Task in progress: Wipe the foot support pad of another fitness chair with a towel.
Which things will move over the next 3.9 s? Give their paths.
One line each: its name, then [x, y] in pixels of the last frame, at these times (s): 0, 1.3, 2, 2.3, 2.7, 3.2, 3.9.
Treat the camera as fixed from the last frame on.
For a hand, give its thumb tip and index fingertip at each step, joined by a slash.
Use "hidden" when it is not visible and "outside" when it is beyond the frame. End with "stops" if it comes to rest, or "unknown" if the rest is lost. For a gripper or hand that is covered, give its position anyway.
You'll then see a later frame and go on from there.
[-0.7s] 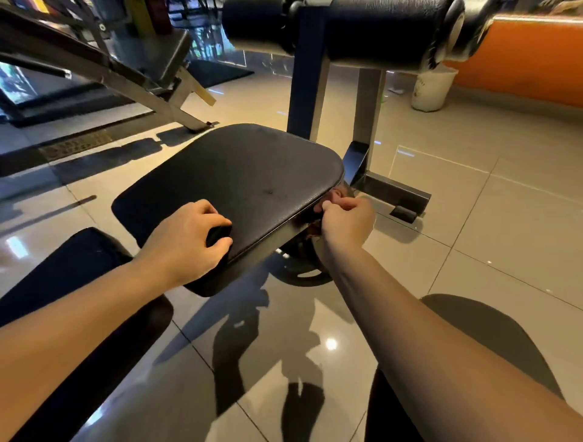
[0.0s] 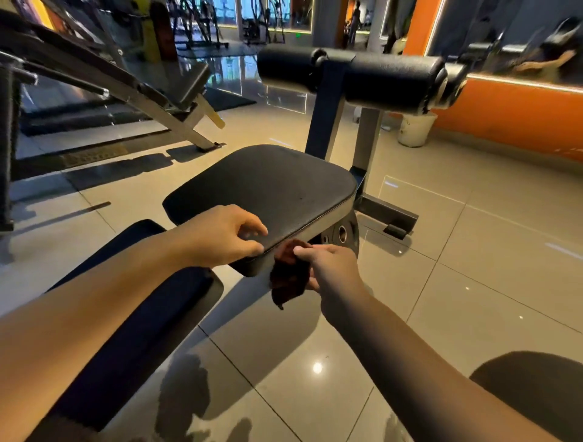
dark reddish-brown towel: [289, 272] outside outside outside hidden hidden outside
left hand: [265, 245]/[272, 225] outside outside outside unknown

